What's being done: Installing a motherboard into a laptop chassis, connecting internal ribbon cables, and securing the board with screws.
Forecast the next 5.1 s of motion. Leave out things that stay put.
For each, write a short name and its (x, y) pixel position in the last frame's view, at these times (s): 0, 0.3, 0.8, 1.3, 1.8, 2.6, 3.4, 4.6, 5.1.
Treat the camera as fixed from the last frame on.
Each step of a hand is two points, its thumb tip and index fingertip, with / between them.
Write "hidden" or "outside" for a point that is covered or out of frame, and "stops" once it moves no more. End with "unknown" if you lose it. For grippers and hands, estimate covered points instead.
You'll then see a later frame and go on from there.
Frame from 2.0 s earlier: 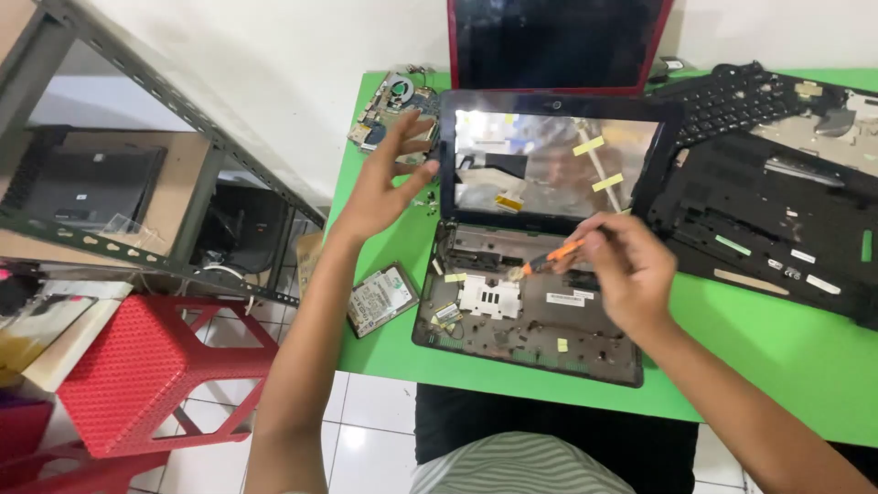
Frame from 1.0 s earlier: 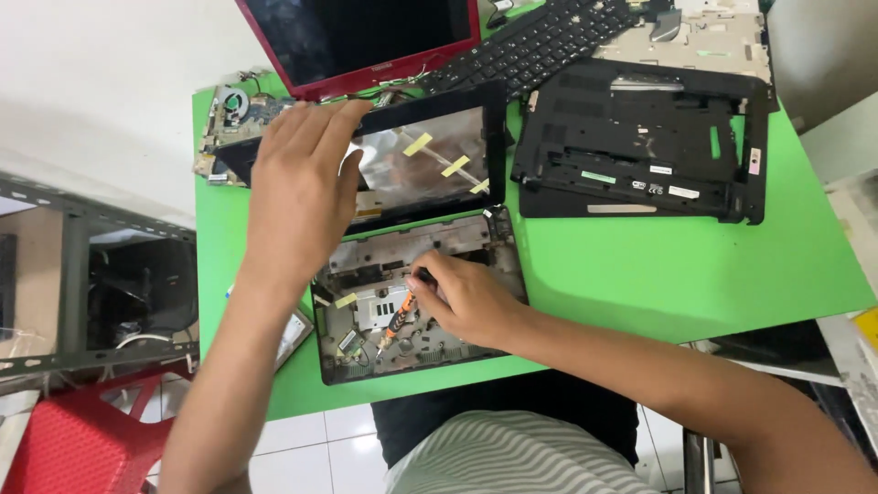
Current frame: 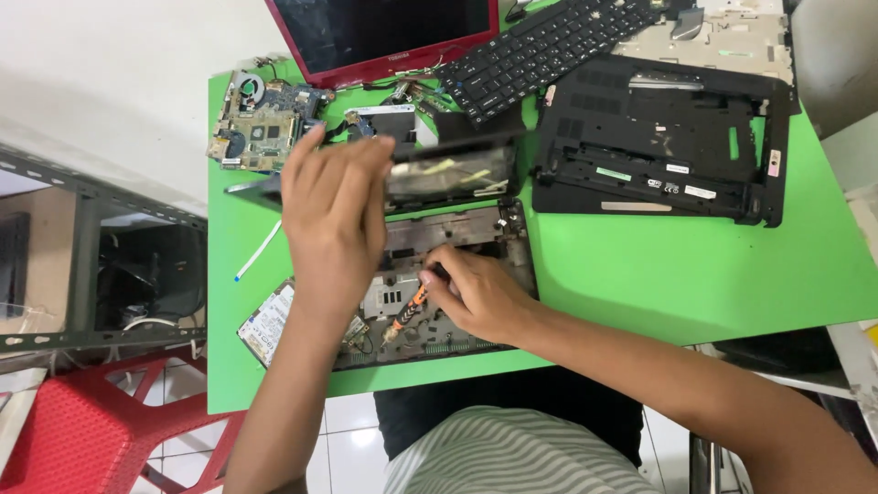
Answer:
orange and black screwdriver: (413, 303) (412, 304) (411, 296) (408, 301) (414, 267) (419, 262) (421, 264) (415, 272) (415, 272)
laptop lid with black bezel: (395, 176) (397, 149) (394, 156) (392, 165) stops
green motherboard: (258, 134) (258, 134) (258, 134) (258, 134) (258, 134) (258, 134) (258, 134) (250, 142) (97, 123)
small wireless card with wires: (354, 329) (354, 329) (354, 329) (354, 329) (354, 329) (320, 330) (361, 351) (372, 319) (372, 319)
left hand: (388, 158)/(394, 144) (379, 86)/(384, 90) (344, 134)/(383, 96) (332, 154)/(362, 125) (310, 305)/(316, 297) (313, 341)/(313, 325) (351, 364)/(358, 346) (275, 163)/(218, 131) (95, 175)/(84, 125)
right hand: (425, 278)/(427, 274) (423, 278)/(429, 278) (417, 272)/(429, 271) (428, 272)/(435, 270) (471, 242)/(469, 239) (471, 239)/(469, 236) (473, 236)/(468, 236) (454, 251)/(452, 249) (452, 250)/(449, 248)

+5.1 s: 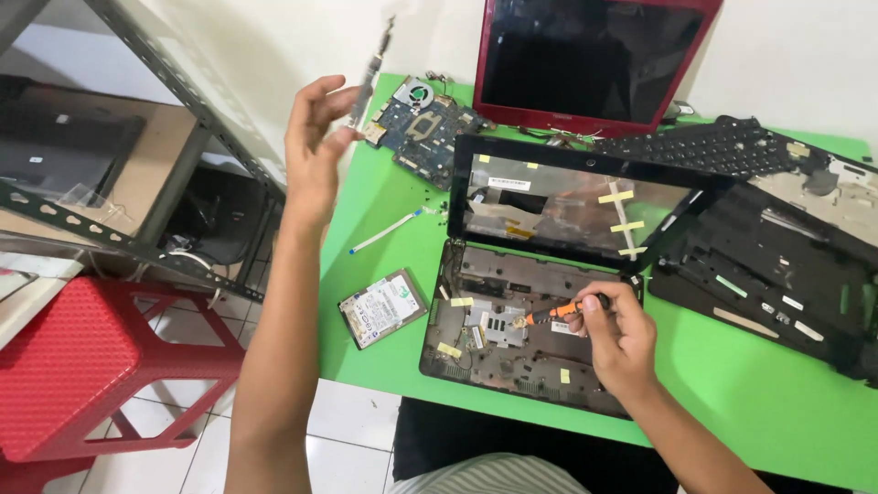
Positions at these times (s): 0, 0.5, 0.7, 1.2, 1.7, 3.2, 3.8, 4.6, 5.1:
orange and black screwdriver: (560, 312) (584, 315) (620, 312) (705, 322) (684, 325) stops
green motherboard: (368, 85) (369, 112) (454, 188) (571, 294) (577, 282) (540, 316) (550, 304) (546, 305) (528, 318)
left hand: (350, 126)/(342, 81) (288, 147)/(381, 97) (364, 230)/(476, 157) (535, 360)/(558, 270) (558, 341)/(558, 265) (457, 291)/(455, 275) (434, 262)/(456, 268) (472, 353)/(474, 280) (459, 352)/(460, 258)
right hand: (588, 303)/(579, 300) (639, 302)/(624, 297) (676, 312)/(667, 308) (768, 323)/(751, 324) (711, 298)/(719, 285) (581, 303)/(570, 276) (588, 292)/(581, 266) (589, 293)/(584, 268) (569, 302)/(559, 276)

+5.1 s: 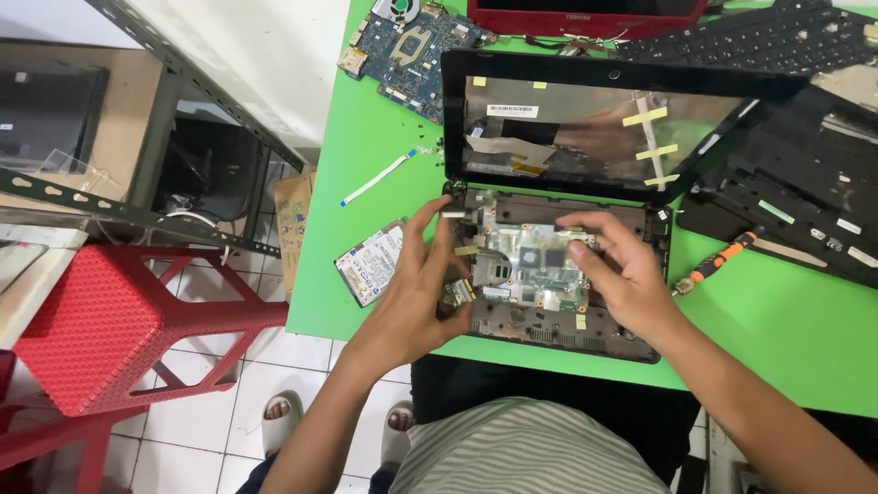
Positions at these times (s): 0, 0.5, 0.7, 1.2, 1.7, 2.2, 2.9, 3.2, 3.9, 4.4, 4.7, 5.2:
green motherboard: (535, 265) (505, 262) (501, 266) stops
left hand: (461, 305)/(451, 206) (461, 313)/(434, 207) (461, 311)/(431, 206) (468, 310)/(440, 204) (471, 305)/(438, 202) (470, 309)/(438, 199) (472, 294)/(436, 195) (463, 291)/(426, 199) (468, 288)/(431, 197) (460, 287)/(431, 200) (460, 287)/(432, 202) (458, 280)/(441, 206)
right hand: (581, 243)/(570, 215) (541, 243)/(528, 218) (532, 255)/(524, 228) (511, 308)/(515, 223) (512, 321)/(514, 233) (509, 324)/(513, 233) (509, 319)/(510, 234) (502, 324)/(506, 236) (507, 319)/(508, 234) (511, 326)/(508, 238) (513, 329)/(513, 240) (505, 324)/(527, 238)

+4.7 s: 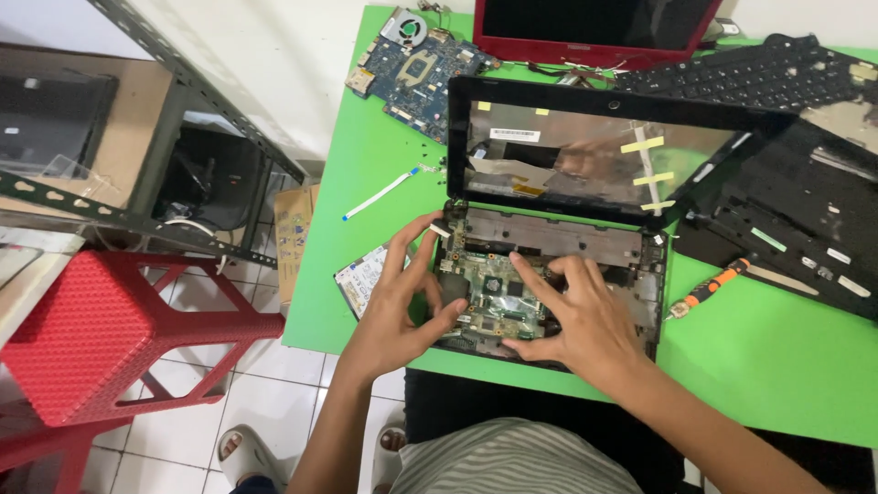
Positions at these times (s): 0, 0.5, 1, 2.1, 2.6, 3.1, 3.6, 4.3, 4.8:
left hand: (462, 305)/(437, 221) (460, 298)/(446, 225) (441, 264)/(457, 206) (444, 253)/(439, 224) (445, 233)/(440, 228) (447, 230)/(458, 206) (479, 256)/(483, 247) (448, 318)/(463, 302) (452, 339)/(454, 320)
right hand: (511, 349)/(514, 260) (504, 344)/(528, 258) (512, 334)/(536, 255) (504, 332)/(523, 257) (500, 327)/(526, 254) (504, 328)/(526, 252) (514, 327)/(527, 252) (526, 307)/(525, 279) (529, 297)/(526, 285)

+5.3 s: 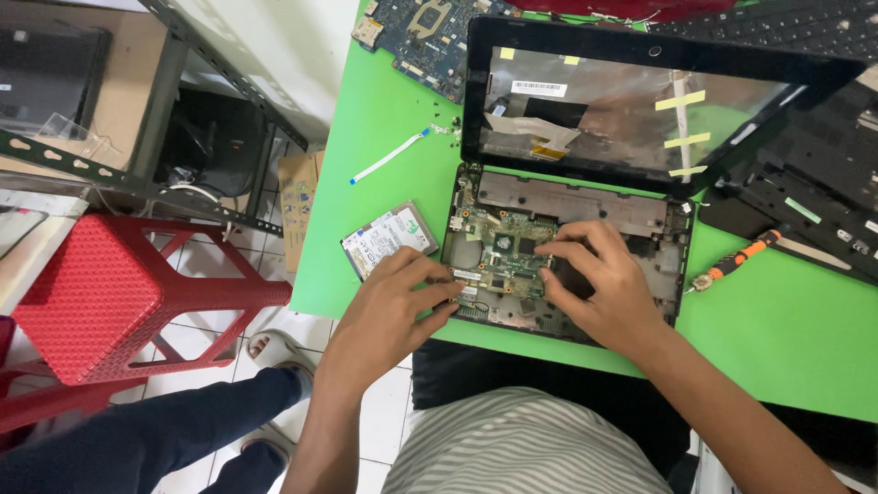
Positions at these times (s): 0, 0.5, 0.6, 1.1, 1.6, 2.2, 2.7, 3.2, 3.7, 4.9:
left hand: (457, 306)/(463, 296) (460, 302)/(463, 279) (459, 302)/(461, 275) (462, 302)/(463, 271) (463, 304)/(471, 272) (464, 301)/(465, 273) (469, 306)/(463, 278) (468, 313)/(472, 270) stops
right hand: (544, 263)/(539, 252) (543, 266)/(539, 253) (544, 267)/(538, 253) (543, 267)/(537, 251) (542, 268)/(536, 253) (531, 278)/(527, 262) (532, 278)/(528, 262) (534, 278)/(528, 261) (537, 275)/(530, 260) (773, 264)/(737, 239)

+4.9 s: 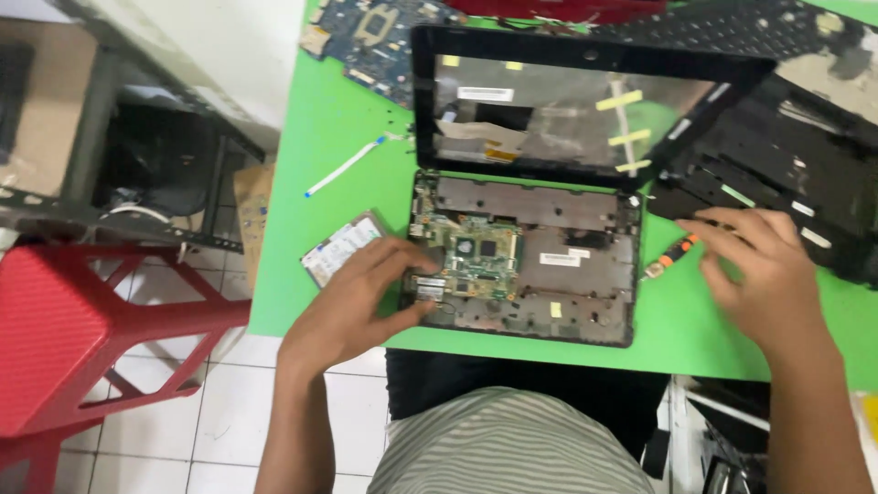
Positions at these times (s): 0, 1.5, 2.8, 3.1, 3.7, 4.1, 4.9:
orange and black screwdriver: (675, 252) (314, 47) (280, 39) (455, 143) (625, 158) (628, 150) (640, 142)
left hand: (433, 305)/(436, 274) (431, 276)/(432, 269) (403, 259)/(408, 251) (393, 241)/(379, 200) (507, 225)/(506, 204) (507, 215)/(504, 198) (497, 199)/(497, 191)
right hand: (716, 248)/(683, 226) (314, 33)/(348, 37) (299, 30)/(298, 20) (502, 101)/(491, 98) (665, 128)/(645, 125) (670, 121)/(646, 117) (681, 120)/(663, 108)

